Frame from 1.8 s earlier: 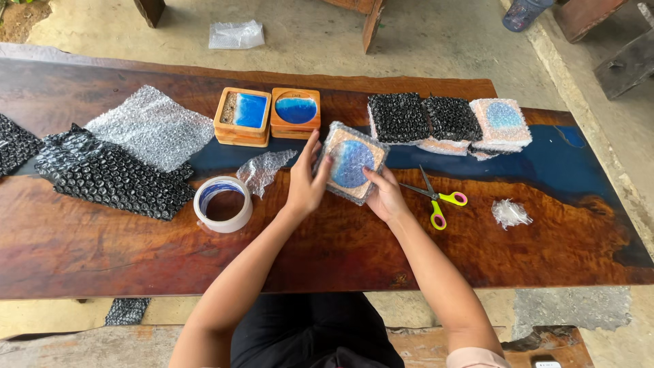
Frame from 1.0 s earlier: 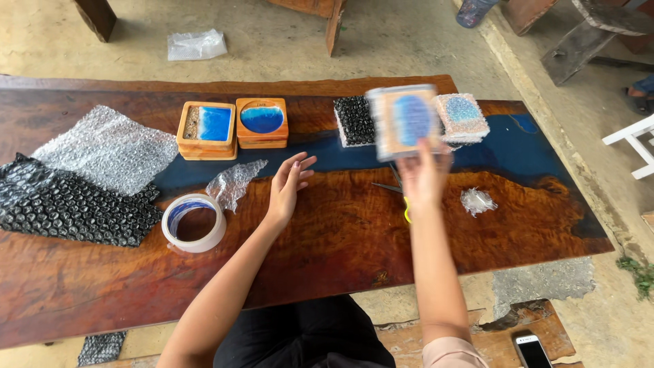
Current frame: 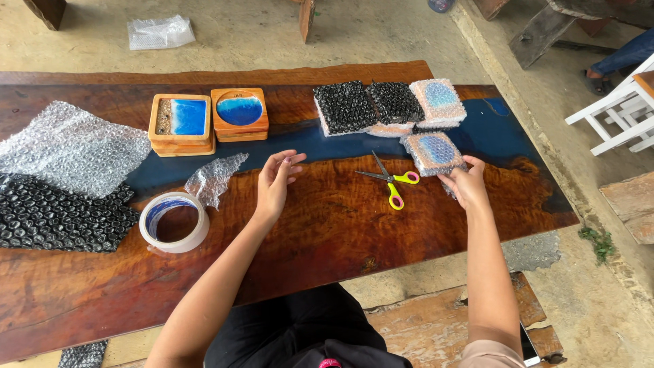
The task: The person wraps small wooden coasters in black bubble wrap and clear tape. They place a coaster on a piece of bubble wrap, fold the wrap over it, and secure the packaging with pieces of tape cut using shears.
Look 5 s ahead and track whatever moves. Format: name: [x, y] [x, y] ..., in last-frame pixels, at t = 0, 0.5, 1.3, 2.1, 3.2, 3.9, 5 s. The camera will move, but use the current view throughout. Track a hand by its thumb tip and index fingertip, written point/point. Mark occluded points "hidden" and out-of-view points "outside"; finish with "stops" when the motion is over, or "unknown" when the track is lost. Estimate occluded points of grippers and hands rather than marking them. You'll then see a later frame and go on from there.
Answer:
black bubble wrap sheet: [53, 215] [53, 215] outside outside [293, 206] stops
left hand: [287, 159]/[296, 153] [294, 171]/[298, 164] [104, 238]/[68, 219] outside [267, 240]/[266, 220] [300, 231]/[252, 202] [245, 127]/[247, 129]
right hand: [453, 172]/[468, 158] [439, 180]/[441, 165] [338, 216]/[330, 209] [335, 220]/[326, 213] [350, 215]/[371, 195] [304, 230]/[326, 190] [328, 210]/[328, 198]

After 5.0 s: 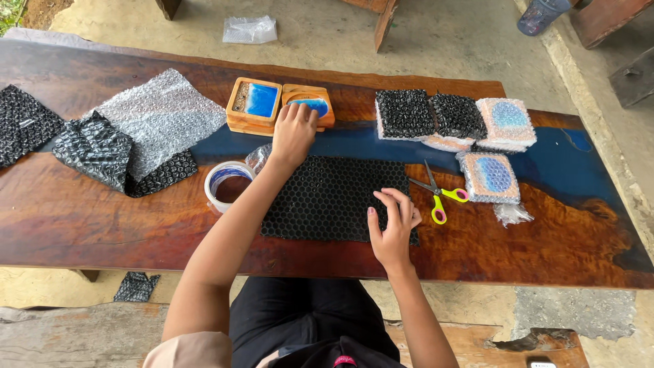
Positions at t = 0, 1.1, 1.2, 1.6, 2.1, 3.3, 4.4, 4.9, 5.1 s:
square wooden coaster with blue resin circle: [308, 105] [342, 195] stops
roll of clear tape: [230, 187] [230, 187] [230, 187] [230, 187] [230, 187] [347, 158] [356, 161] stops
left hand: [310, 117]/[310, 120] [338, 172]/[346, 167] [339, 173]/[345, 168] [340, 173]/[345, 169] [330, 175]/[332, 163] [343, 186]/[334, 176] [332, 165]/[323, 145] [318, 153]/[320, 151] [321, 155]/[326, 159]
right hand: [371, 207]/[373, 196] [351, 219]/[365, 198] [351, 219]/[365, 198] [353, 216]/[365, 196] [414, 204]/[417, 193] [378, 165]/[376, 147] [357, 184]/[374, 160] stops

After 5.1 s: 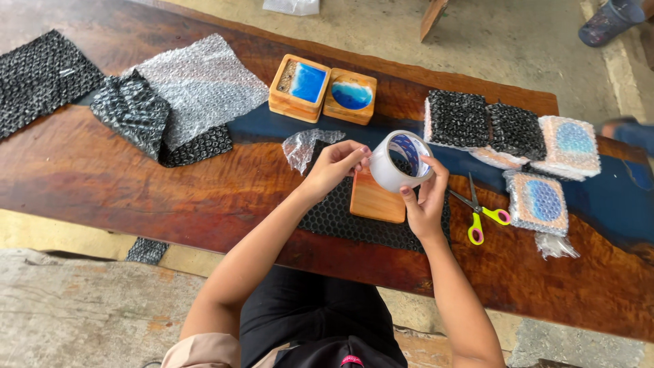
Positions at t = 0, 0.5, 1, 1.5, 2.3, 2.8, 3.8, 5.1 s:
roll of clear tape: [401, 160] [393, 164] [390, 162] [398, 159] [405, 158] [401, 159] [394, 170] [411, 180]
left hand: [368, 149]/[371, 154] [366, 149]/[368, 163] [360, 146]/[362, 157] [371, 152]/[370, 152] [376, 156]/[359, 138] [377, 160]/[370, 142] [372, 152]/[370, 154] [386, 151]/[389, 157]
right hand: [402, 185]/[424, 159] [397, 185]/[415, 159] [393, 184]/[411, 158] [403, 181]/[420, 157] [406, 178]/[423, 156] [399, 179]/[419, 158] [399, 186]/[409, 176] [427, 188]/[427, 177]

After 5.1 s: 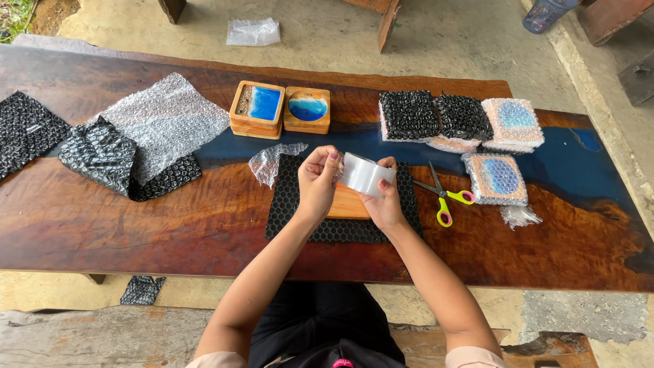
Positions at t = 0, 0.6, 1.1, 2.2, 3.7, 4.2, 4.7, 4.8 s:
crumpled black bubble wrap sheet: [112, 159] [112, 159] [112, 159] [112, 159] [112, 159] [141, 168] [149, 210] [149, 210]
clear bubble wrap sheet: [167, 123] [167, 123] [167, 123] [167, 123] [167, 123] [176, 133] [132, 153] [132, 153]
roll of clear tape: [366, 175] [368, 176] [374, 172] [325, 181] [333, 188] [338, 188] stops
left hand: [336, 151]/[340, 156] [328, 148]/[334, 152] [323, 146]/[328, 146] [334, 126]/[338, 131] [262, 85]/[275, 94] [213, 175]/[189, 161] [74, 171]/[54, 138] [26, 191]/[2, 136]
right hand: [383, 179]/[384, 170] [391, 180]/[382, 168] [405, 175]/[377, 155] [392, 179]/[394, 166] [344, 158]/[349, 144] [352, 162]/[354, 147] stops

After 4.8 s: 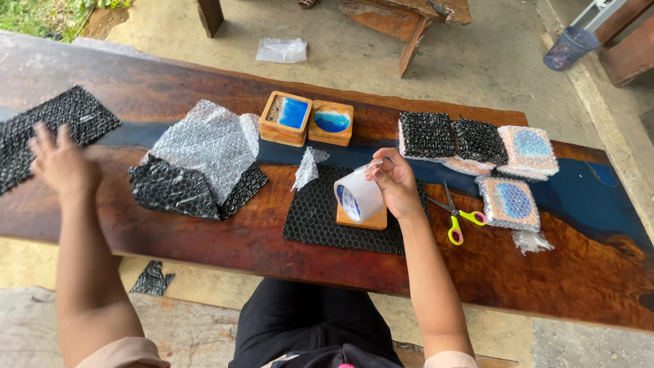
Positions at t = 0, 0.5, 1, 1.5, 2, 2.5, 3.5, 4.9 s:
black bubble wrap sheet: [49, 131] [130, 107] [206, 159] stops
yellow and pink handled scissors: [454, 213] [454, 213] [454, 213] [454, 213] [454, 213] [454, 213] [454, 213] [420, 193]
left hand: [73, 174]/[61, 124] [122, 127]/[126, 134] [245, 173]/[224, 150] [246, 156]/[225, 138] [368, 189]/[362, 184] [375, 174]/[375, 171] [377, 185]/[382, 162] [376, 206]/[387, 170]
right hand: [374, 172]/[376, 158] [373, 175]/[374, 160] [373, 178]/[376, 160] [374, 177]/[377, 161] [375, 177]/[379, 162] [380, 178]/[388, 165] [401, 173]/[402, 160] [426, 236]/[421, 198]

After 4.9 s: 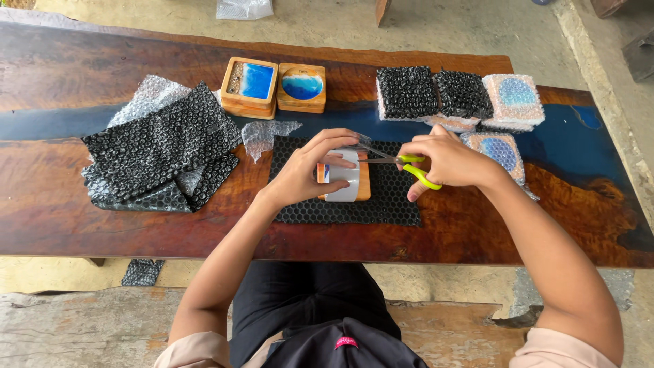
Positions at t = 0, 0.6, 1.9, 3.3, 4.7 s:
black bubble wrap sheet: [342, 184] [342, 184] [342, 184] [342, 184] [313, 183]
roll of clear tape: [339, 175] [339, 176] [337, 180] [212, 133] [208, 147]
yellow and pink handled scissors: [399, 160] [390, 156] [458, 181] [452, 192] [452, 192]
piece of clear tape: hidden [360, 139] [361, 121] [51, 128] [332, 139]
left hand: [350, 182]/[358, 142] [352, 187]/[357, 141] [353, 177]/[358, 127] [84, 172]/[49, 139] [342, 193]/[336, 138]
right hand: [407, 206]/[400, 165] [399, 200]/[405, 165] [458, 217]/[474, 203] [217, 159]/[205, 144] [350, 181]/[356, 176]

